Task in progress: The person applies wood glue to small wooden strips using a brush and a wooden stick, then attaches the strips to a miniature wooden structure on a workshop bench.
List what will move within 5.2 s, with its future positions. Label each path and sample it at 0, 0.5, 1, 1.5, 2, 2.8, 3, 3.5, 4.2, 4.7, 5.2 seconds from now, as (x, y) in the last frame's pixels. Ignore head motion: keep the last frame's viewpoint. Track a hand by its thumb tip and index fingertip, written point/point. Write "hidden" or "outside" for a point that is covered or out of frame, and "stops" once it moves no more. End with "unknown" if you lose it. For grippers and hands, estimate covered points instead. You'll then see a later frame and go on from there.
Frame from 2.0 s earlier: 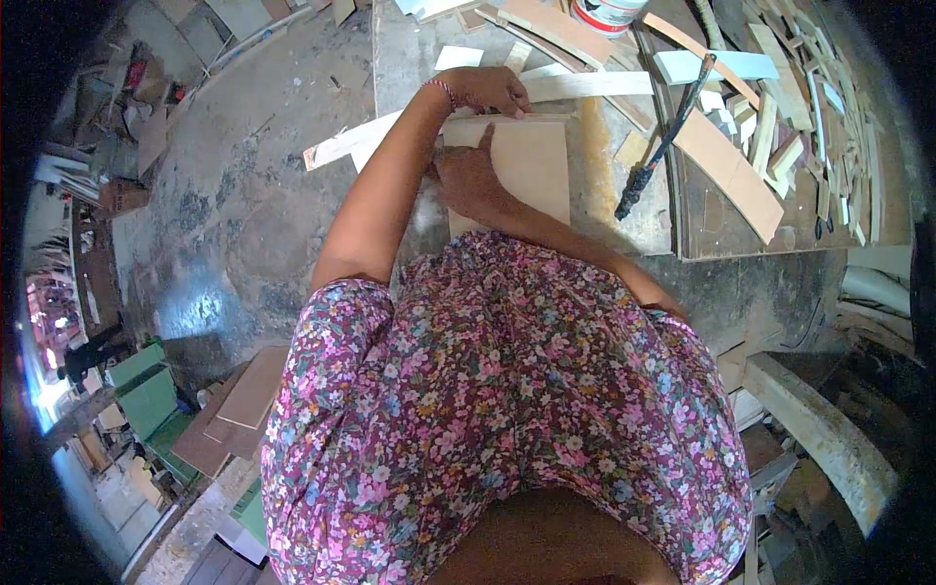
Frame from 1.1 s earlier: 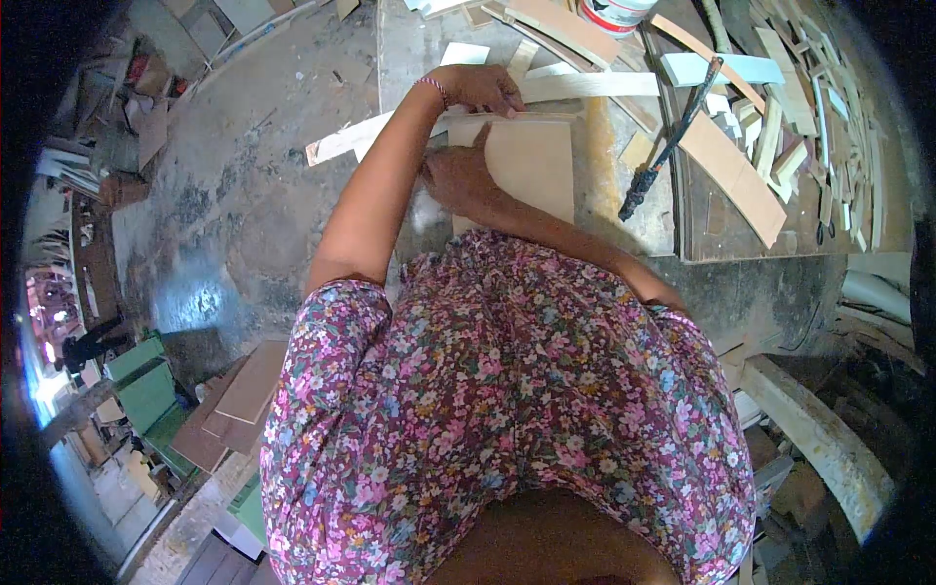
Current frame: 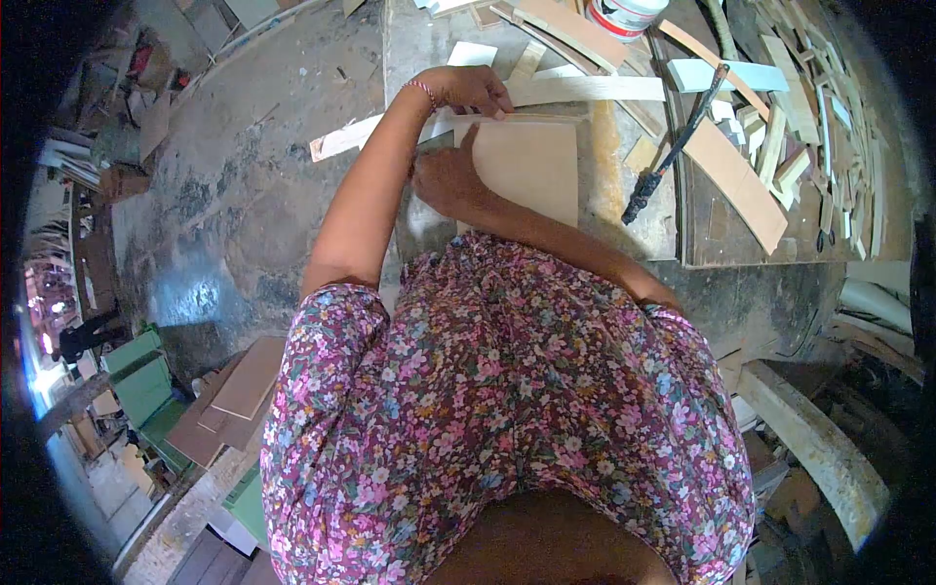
thin wooden strip: (524, 118) (522, 118) (521, 119) (521, 118) (521, 119) (492, 114) (489, 115) (493, 113) (503, 114) (503, 114) (511, 115)
left hand: (498, 122)/(505, 114) (485, 121)/(493, 112) (476, 121)/(485, 116) (479, 120)/(486, 114) (479, 120)/(486, 114) (432, 113)/(435, 106) (431, 117)/(434, 109) (438, 106)/(442, 101) (454, 104)/(454, 99) (455, 101)/(457, 108) (461, 105)/(462, 109)
right hand: (413, 177)/(425, 173) (406, 165)/(428, 166) (399, 177)/(418, 173) (396, 185)/(410, 178) (396, 187)/(413, 183) (469, 151)/(481, 134) (469, 151)/(482, 132) (472, 144)/(484, 129) (474, 141)/(482, 132) (470, 149)/(484, 144) (452, 174)/(456, 163)

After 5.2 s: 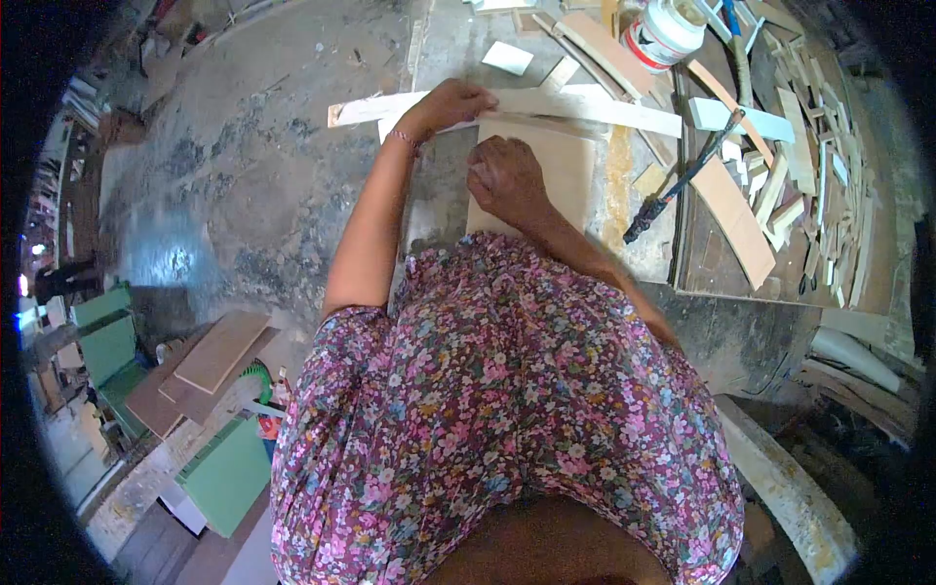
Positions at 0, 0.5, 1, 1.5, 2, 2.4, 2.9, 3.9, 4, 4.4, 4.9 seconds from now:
thin wooden strip: (538, 121) (606, 61) (700, 15) (691, 12) (753, 21) (644, 50) (561, 135) (550, 136) stops
left hand: (493, 103)/(490, 107) (585, 51)/(589, 47) (671, 41)/(686, 11) (666, 32)/(683, 11) outside (486, 32)/(499, 35) (489, 93)/(483, 97) (491, 111)/(485, 112) stops
right hand: (475, 168)/(481, 158) (622, 74)/(622, 68) (706, 14)/(716, 22) (699, 12)/(704, 24) (803, 46)/(795, 45) (735, 79)/(719, 69) (633, 149)/(618, 147) (610, 151)/(594, 148) (608, 150)/(592, 148) (618, 153)/(604, 151) (611, 149)/(599, 147)

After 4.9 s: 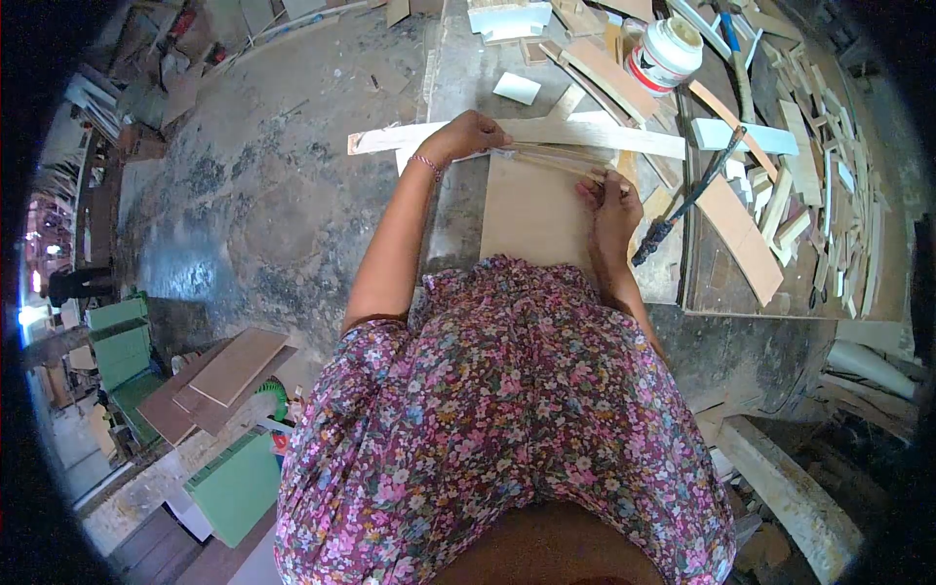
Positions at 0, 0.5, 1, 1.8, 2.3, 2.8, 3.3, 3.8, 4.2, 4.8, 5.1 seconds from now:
thin wooden strip: (562, 164) (570, 156) (530, 106) (529, 104) (534, 109) (538, 111) (540, 110) (543, 105) stops
left hand: (509, 143)/(499, 145) (515, 143)/(513, 126) (534, 99)/(537, 100) (517, 85)/(533, 91) (526, 88)/(537, 98) (534, 95)/(540, 104) (537, 94)/(544, 105) (541, 90)/(547, 100) stops
right hand: (616, 174)/(605, 173) (629, 158)/(627, 157) (608, 111)/(600, 88) (605, 212)/(613, 108) (585, 210)/(596, 112) (562, 203)/(585, 103) (572, 215)/(589, 110) (576, 210)/(607, 101) (622, 206)/(627, 102) (630, 195)/(639, 105) (616, 207)/(638, 107)

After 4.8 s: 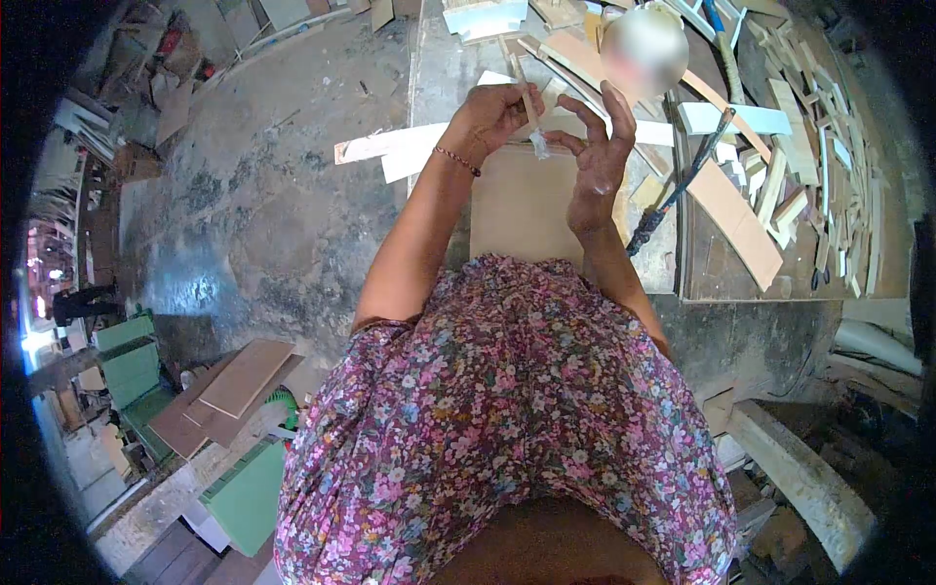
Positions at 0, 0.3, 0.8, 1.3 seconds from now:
right hand: (605, 188)/(612, 94) (591, 202)/(611, 96) (626, 184)/(624, 92) (642, 189)/(630, 97)

